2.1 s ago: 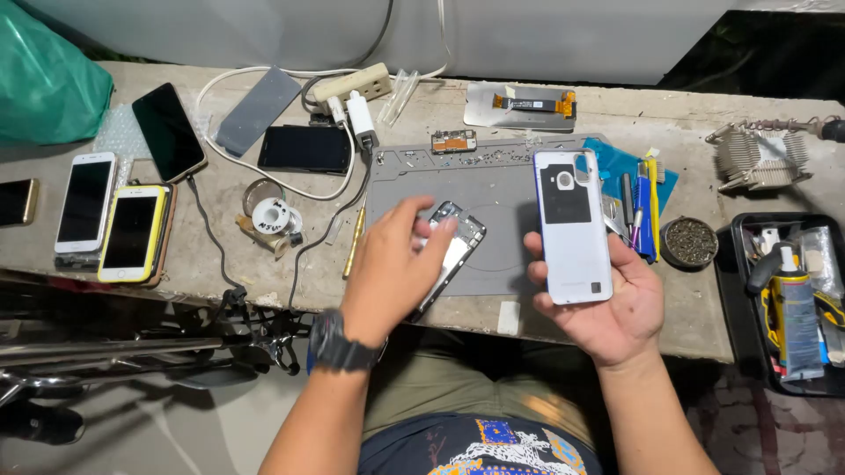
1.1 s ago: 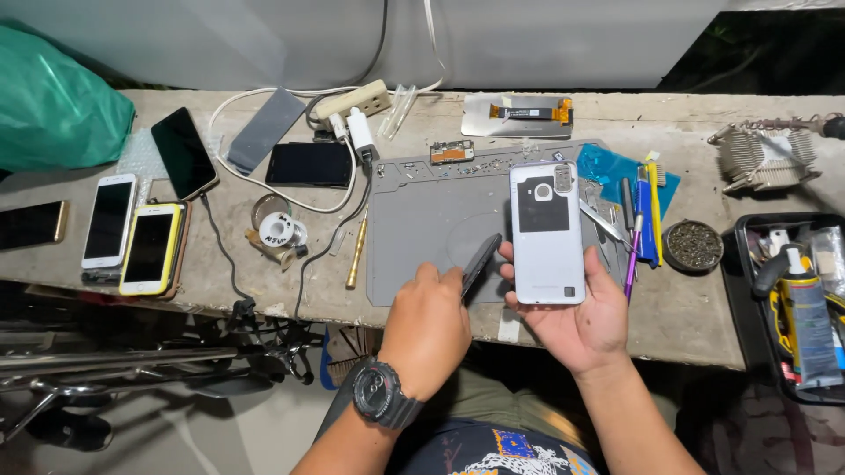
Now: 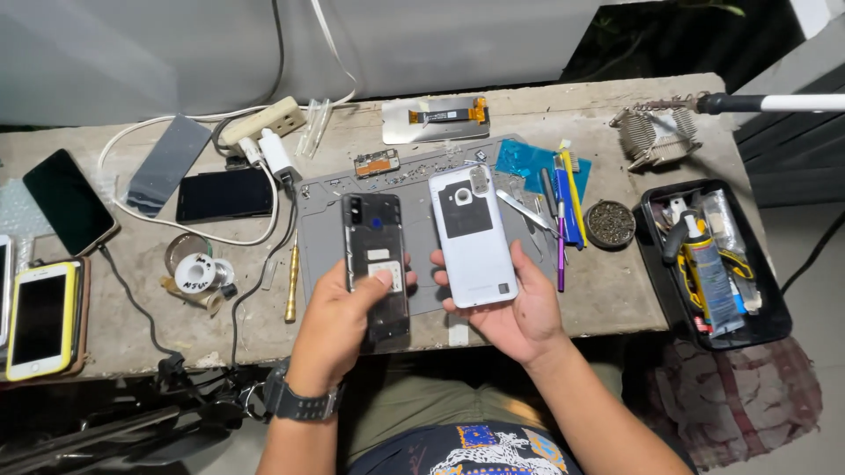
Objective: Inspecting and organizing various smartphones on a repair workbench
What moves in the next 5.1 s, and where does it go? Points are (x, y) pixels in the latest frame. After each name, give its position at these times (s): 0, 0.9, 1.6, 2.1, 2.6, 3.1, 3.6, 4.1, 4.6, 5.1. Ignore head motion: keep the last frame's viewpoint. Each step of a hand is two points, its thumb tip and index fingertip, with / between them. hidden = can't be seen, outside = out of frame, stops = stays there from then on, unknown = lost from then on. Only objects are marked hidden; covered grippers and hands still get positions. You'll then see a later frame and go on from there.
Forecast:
black smartphone body: (376, 264) (415, 238) (428, 240) (439, 241) (448, 243) (432, 246) (419, 261) (460, 258) (420, 280) (331, 274)
blue phone back cover with white inside: (473, 236) (461, 247) (449, 256) (460, 247) (469, 245) (451, 248) hidden hidden hidden hidden
left hand: (390, 276)/(396, 263) (421, 255)/(392, 225) (443, 262)/(410, 214) (456, 273)/(426, 217) (461, 284)/(435, 224) (450, 281)/(415, 220) (384, 248)/(393, 225) (431, 289)/(435, 273) (400, 291)/(399, 267) (303, 288)/(312, 275)
right hand: (515, 240)/(459, 239) (496, 260)/(464, 229) (453, 283)/(459, 224) (453, 298)/(468, 233) (441, 310)/(465, 238) (429, 312)/(443, 243) (451, 284)/(431, 260) (493, 245)/(482, 272) (443, 239)/(427, 239) (384, 276)/(374, 283)

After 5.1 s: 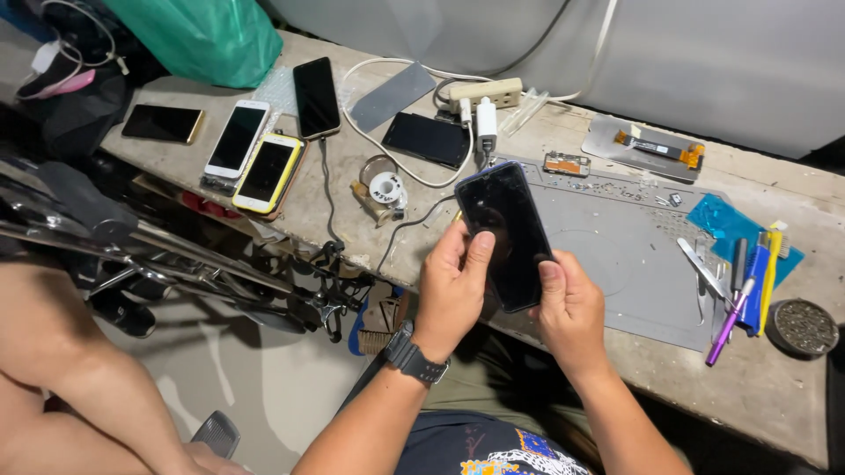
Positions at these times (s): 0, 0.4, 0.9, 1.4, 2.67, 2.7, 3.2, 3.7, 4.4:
black smartphone body: (506, 236) (521, 215) (523, 215) (528, 211) (450, 256) (453, 255) (467, 259) (474, 261) (476, 258)
blue phone back cover with white inside: hidden hidden hidden hidden (450, 256) (453, 255) (467, 259) (474, 261) (476, 258)
left hand: (482, 235)/(490, 229) (505, 268)/(499, 281) (498, 272)/(499, 269) (489, 266)/(470, 292) (434, 232)/(494, 226) (435, 230)/(497, 223) (460, 233)/(502, 237) (472, 241)/(510, 239) (475, 239)/(513, 238)
right hand: (551, 259)/(533, 262) (543, 256)/(537, 243) (524, 269)/(536, 238) (533, 271)/(534, 242) (519, 295)/(522, 272) (519, 293)/(525, 264) (518, 301)/(527, 270) (705, 283)/(712, 267) (738, 293)/(740, 278)

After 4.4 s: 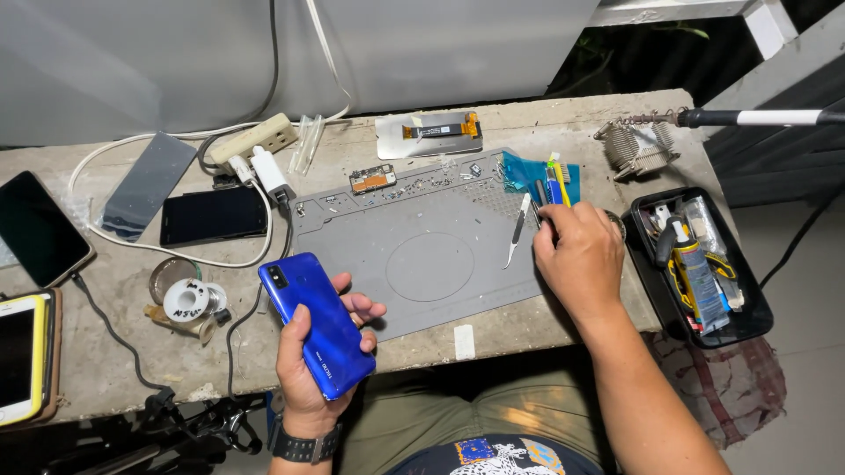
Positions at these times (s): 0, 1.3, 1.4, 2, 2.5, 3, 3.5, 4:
black smartphone body: (317, 325) (315, 324) (316, 323) (316, 324) (316, 324) (344, 313) (361, 310) (362, 307)
blue phone back cover with white inside: (317, 325) (315, 324) (316, 323) (316, 324) (316, 324) (345, 313) (363, 310) (365, 307)
silver tweezers: (518, 228) (537, 208) (534, 222) stops
yellow brush: (560, 183) (578, 184) (576, 195) stops
blue pry tool: (553, 191) (569, 185) (563, 208) stops
left hand: (303, 309)/(347, 279) (301, 307)/(345, 278) (300, 307)/(345, 278) (302, 307)/(345, 278) (301, 309)/(343, 280) (307, 293)/(370, 267) (335, 288)/(381, 267) (345, 286)/(379, 266)
right hand: (548, 228)/(543, 214) (525, 245)/(534, 228) (511, 247)/(522, 229) (438, 295)/(445, 246) (465, 260)/(485, 208) (491, 187)/(488, 180) (468, 174)/(475, 176) (475, 170)/(479, 175)

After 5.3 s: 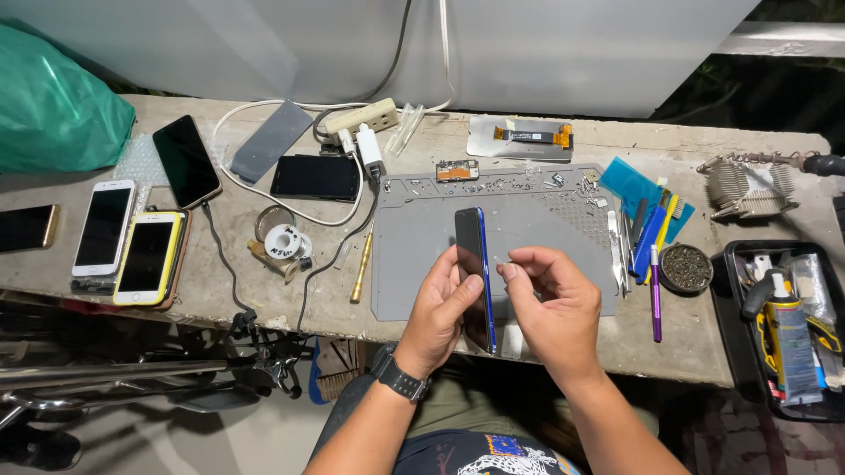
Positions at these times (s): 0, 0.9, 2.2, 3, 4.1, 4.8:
blue phone back cover with white inside: (486, 278) (492, 282) (500, 281) (514, 279) stops
left hand: (479, 277)/(479, 257) (484, 283)/(482, 260) (497, 282)/(484, 253) (502, 288)/(474, 242) (495, 284)/(473, 242) (493, 281)/(471, 241)

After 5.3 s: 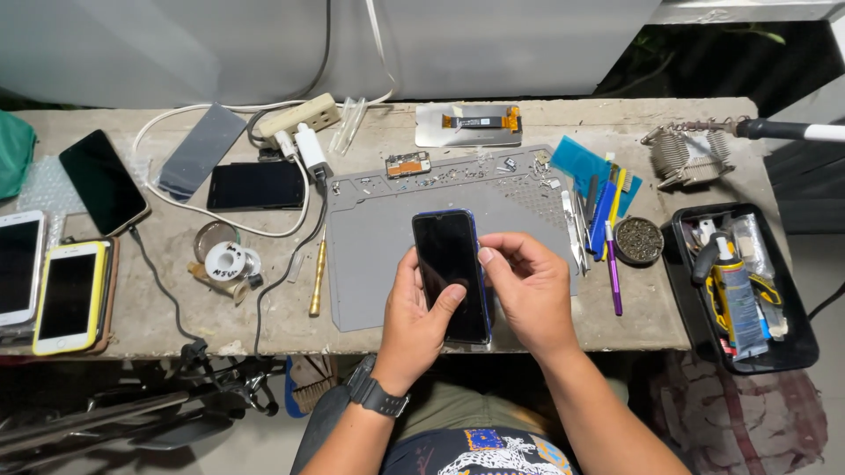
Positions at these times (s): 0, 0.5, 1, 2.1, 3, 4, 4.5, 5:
left hand: (461, 285)/(433, 242) (458, 286)/(432, 240) (455, 286)/(429, 241) (454, 286)/(431, 240) (454, 285)/(430, 240) (455, 286)/(428, 241) (442, 276)/(424, 239) (449, 278)/(430, 240)
right hand: (483, 251)/(482, 236) (532, 195)/(528, 183) (550, 151)/(542, 143) (549, 167)/(544, 163) (516, 173)/(522, 174) (515, 173)/(525, 175) (513, 234)/(526, 222) (498, 253)/(495, 242)

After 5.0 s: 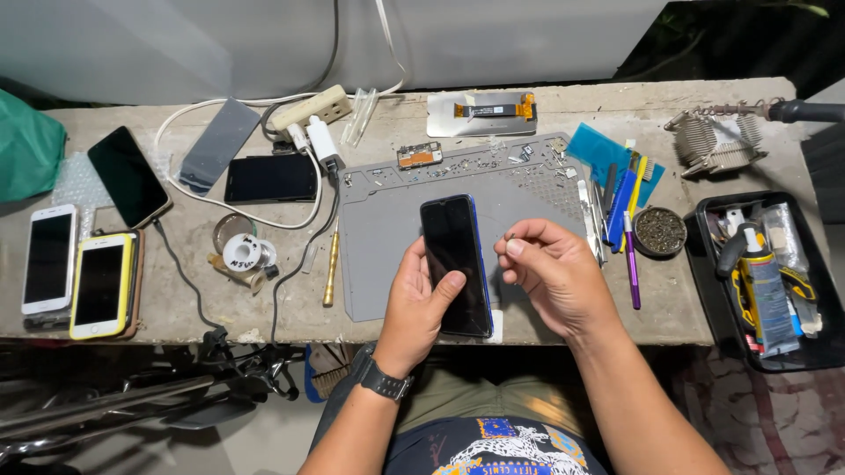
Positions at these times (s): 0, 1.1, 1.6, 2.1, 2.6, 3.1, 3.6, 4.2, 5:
blue phone back cover with white inside: (482, 265) (490, 273) (496, 277) (496, 276) (495, 276) (487, 275) (486, 274) (468, 275) (491, 274)
left hand: (459, 270)/(440, 231) (464, 279)/(446, 234) (471, 284)/(449, 236) (470, 283)/(448, 236) (469, 284)/(446, 236) (462, 281)/(443, 234) (462, 280)/(444, 231) (448, 272)/(447, 231) (464, 282)/(444, 238)
right hand: (508, 244)/(506, 234) (493, 252)/(496, 242) (503, 259)/(506, 247) (504, 261)/(504, 248) (502, 260)/(502, 243) (491, 263)/(492, 245) (490, 263)/(488, 245) (487, 262)/(470, 242) (490, 251)/(492, 240)

